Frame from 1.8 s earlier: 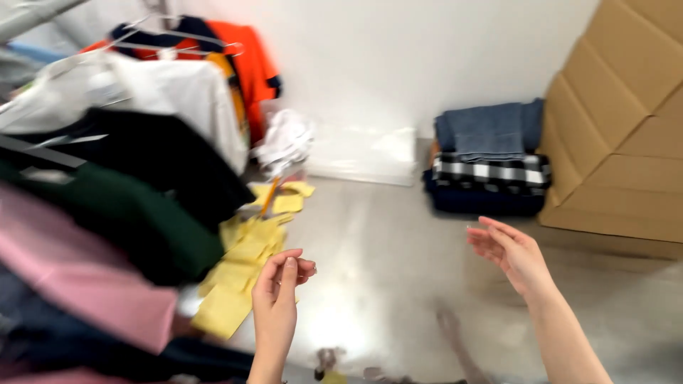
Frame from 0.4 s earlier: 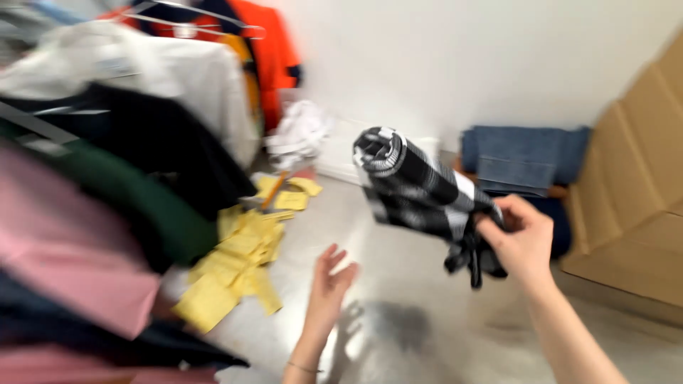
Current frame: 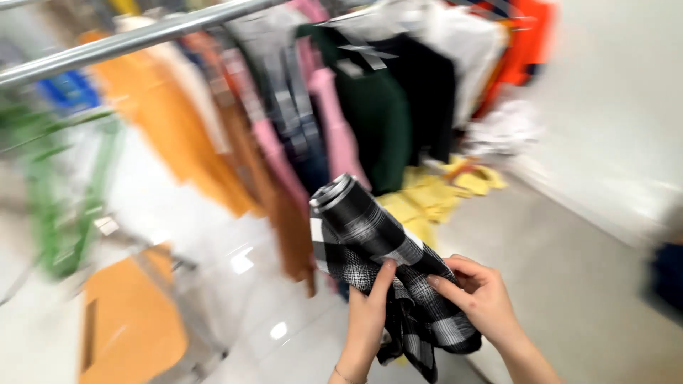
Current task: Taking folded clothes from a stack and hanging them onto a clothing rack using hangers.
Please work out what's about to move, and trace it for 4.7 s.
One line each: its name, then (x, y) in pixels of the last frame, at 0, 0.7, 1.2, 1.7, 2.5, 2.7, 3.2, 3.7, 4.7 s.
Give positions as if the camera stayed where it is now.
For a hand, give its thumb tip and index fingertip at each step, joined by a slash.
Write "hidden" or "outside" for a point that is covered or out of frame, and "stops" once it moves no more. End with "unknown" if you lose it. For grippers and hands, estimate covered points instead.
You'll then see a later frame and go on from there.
black and white plaid pants: (393, 272) (216, 379) outside outside outside outside outside outside outside
left hand: (391, 264)/(380, 248) outside/(142, 369) outside outside outside outside outside outside outside
right hand: (432, 279)/(430, 274) (290, 291)/(265, 333) (259, 340)/(267, 355) outside outside outside outside outside outside

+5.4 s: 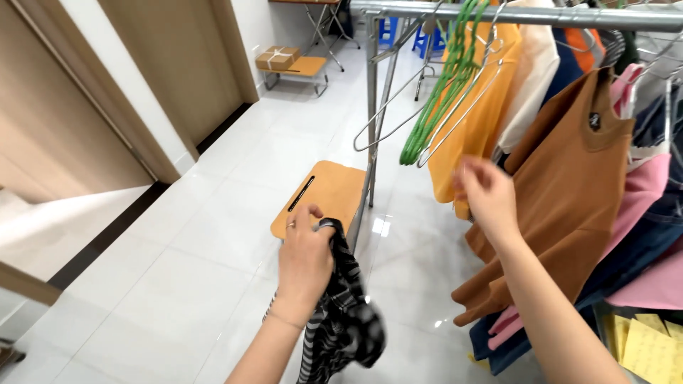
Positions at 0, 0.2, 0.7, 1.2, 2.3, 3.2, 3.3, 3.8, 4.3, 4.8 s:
black and white plaid pants: (339, 315) (347, 281) (346, 289) (325, 302) (272, 346) (399, 329) (428, 316) (520, 181) (532, 141) (545, 195)
silver wire hanger: (467, 105) (467, 105) (505, 147) (424, 302) (385, 305) (466, 295) (487, 285) (569, 115) (588, 99) (591, 118)
left hand: (319, 244)/(330, 239) (330, 229)/(344, 228) (309, 251)/(329, 244) (287, 251)/(302, 239) (251, 296)/(222, 299) (346, 249)/(344, 246) (376, 245)/(372, 226) (522, 209)/(523, 184) (538, 217)/(545, 206) (555, 299)/(565, 297)
right hand: (455, 173)/(456, 168) (448, 109)/(457, 113) (491, 194)/(501, 170) (480, 362)/(459, 343) outside (533, 356)/(525, 351) (543, 360)/(534, 358) (564, 184)/(568, 182) (564, 159)/(581, 142) (652, 376)/(640, 360)

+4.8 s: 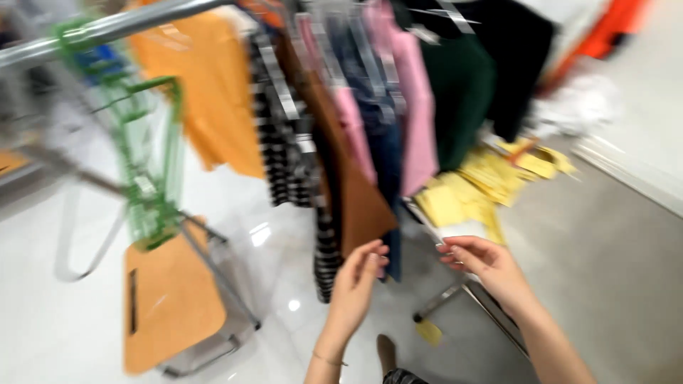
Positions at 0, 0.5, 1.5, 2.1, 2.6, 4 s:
navy track pants with white stripes: hidden outside outside (615, 311) (399, 340) outside
left hand: (376, 257)/(382, 244) (546, 260)/(558, 264) (622, 209)/(624, 215) (532, 251)/(537, 254) (367, 327)/(357, 305) outside
right hand: (456, 252)/(445, 243) outside outside (679, 331)/(650, 318) (430, 297)/(405, 301) (289, 351)/(282, 374)

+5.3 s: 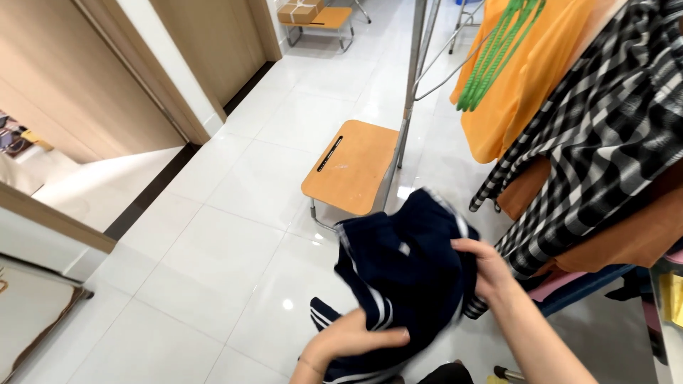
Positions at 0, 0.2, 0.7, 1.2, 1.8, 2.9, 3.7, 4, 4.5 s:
navy track pants with white stripes: (400, 277) (397, 279) (436, 299) (485, 264) (412, 199) (353, 243) (337, 228) (345, 251) (323, 275)
green plastic hanger: (505, 53) (505, 53) (505, 53) (505, 53) (510, 49) (448, 253) (414, 249) (438, 253) (397, 213)
left hand: (404, 330)/(400, 303) (359, 268)/(343, 257) (403, 277)/(396, 266) (416, 264)/(403, 249) (387, 160)/(396, 159) (337, 194)/(342, 191) (361, 229)/(375, 202) (351, 207)/(334, 197) (305, 205)/(267, 209)
right hand: (446, 248)/(438, 238) (423, 265)/(423, 239) (457, 254)/(444, 243) (562, 232)/(543, 238) (504, 40)/(506, 52) (487, 304)/(467, 267) (429, 296)/(416, 252) (478, 299)/(456, 256) (418, 308)/(433, 300)

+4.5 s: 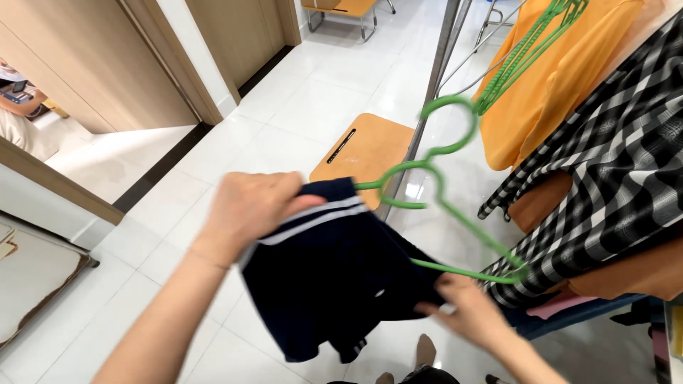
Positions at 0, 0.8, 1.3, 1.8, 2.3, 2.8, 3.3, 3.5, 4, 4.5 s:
navy track pants with white stripes: (331, 272) (418, 277) (546, 215) (602, 152) (526, 243) stops
green plastic hanger: (416, 219) (514, 244) (638, 94) outside outside hidden hidden hidden hidden hidden
left hand: (320, 200)/(282, 202) (372, 183)/(366, 184) (563, 221)/(560, 191) (595, 201)/(597, 180) (599, 262)/(614, 260) outside outside outside outside outside
right hand: (422, 313)/(438, 306) (549, 290)/(546, 290) (606, 183)/(618, 166) (648, 110)/(669, 76) outside/(672, 291) outside unknown

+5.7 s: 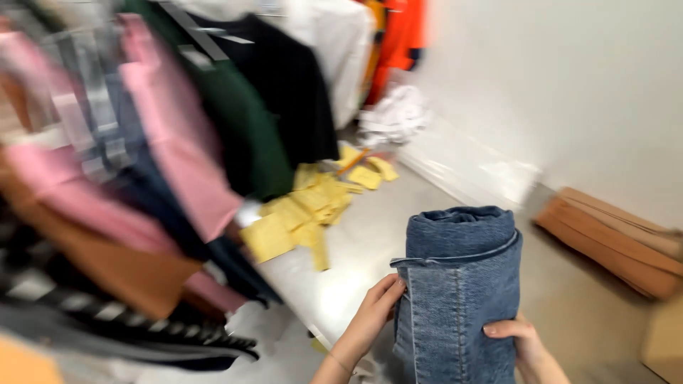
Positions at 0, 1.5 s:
blue denim jeans: (459, 293) outside
left hand: (402, 282)/(413, 286) outside
right hand: (490, 333)/(477, 302) outside

